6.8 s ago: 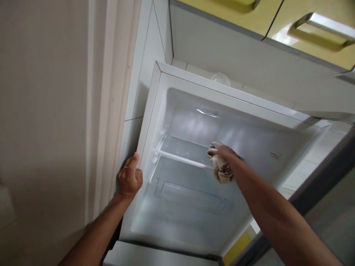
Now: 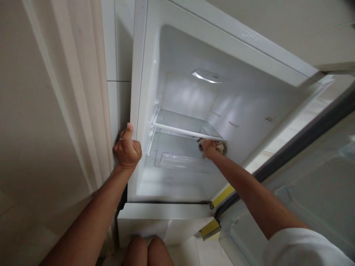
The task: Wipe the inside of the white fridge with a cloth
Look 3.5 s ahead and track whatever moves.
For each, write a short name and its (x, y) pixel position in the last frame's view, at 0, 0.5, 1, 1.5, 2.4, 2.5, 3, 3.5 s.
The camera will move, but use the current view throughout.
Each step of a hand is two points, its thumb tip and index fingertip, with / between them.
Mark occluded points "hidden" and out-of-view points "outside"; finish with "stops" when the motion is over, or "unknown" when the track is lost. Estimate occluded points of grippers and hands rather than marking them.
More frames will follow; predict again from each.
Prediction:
beige and brown patterned cloth: hidden (217, 152) (216, 192) (203, 183) (192, 223) (175, 217) (140, 177) (155, 128)

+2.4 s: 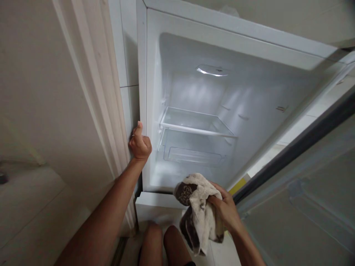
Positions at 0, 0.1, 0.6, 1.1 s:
beige and brown patterned cloth: (199, 211) (183, 204) (152, 169) (163, 125)
right hand: (208, 197)/(201, 183) (193, 193)/(189, 178) (159, 154)/(158, 143) (170, 113)/(169, 104)

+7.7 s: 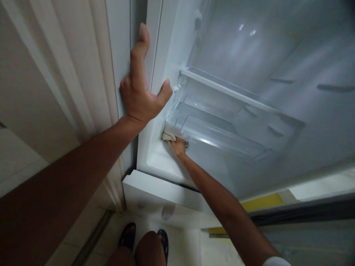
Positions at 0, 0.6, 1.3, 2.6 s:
beige and brown patterned cloth: hidden (188, 161) (178, 157) (329, 213)
left hand: (163, 83)/(143, 31) (166, 87)/(144, 40) (161, 91)/(142, 46) (164, 83)/(138, 52)

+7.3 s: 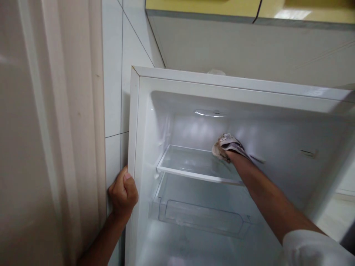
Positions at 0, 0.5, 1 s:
beige and brown patterned cloth: hidden (202, 146) (183, 149)

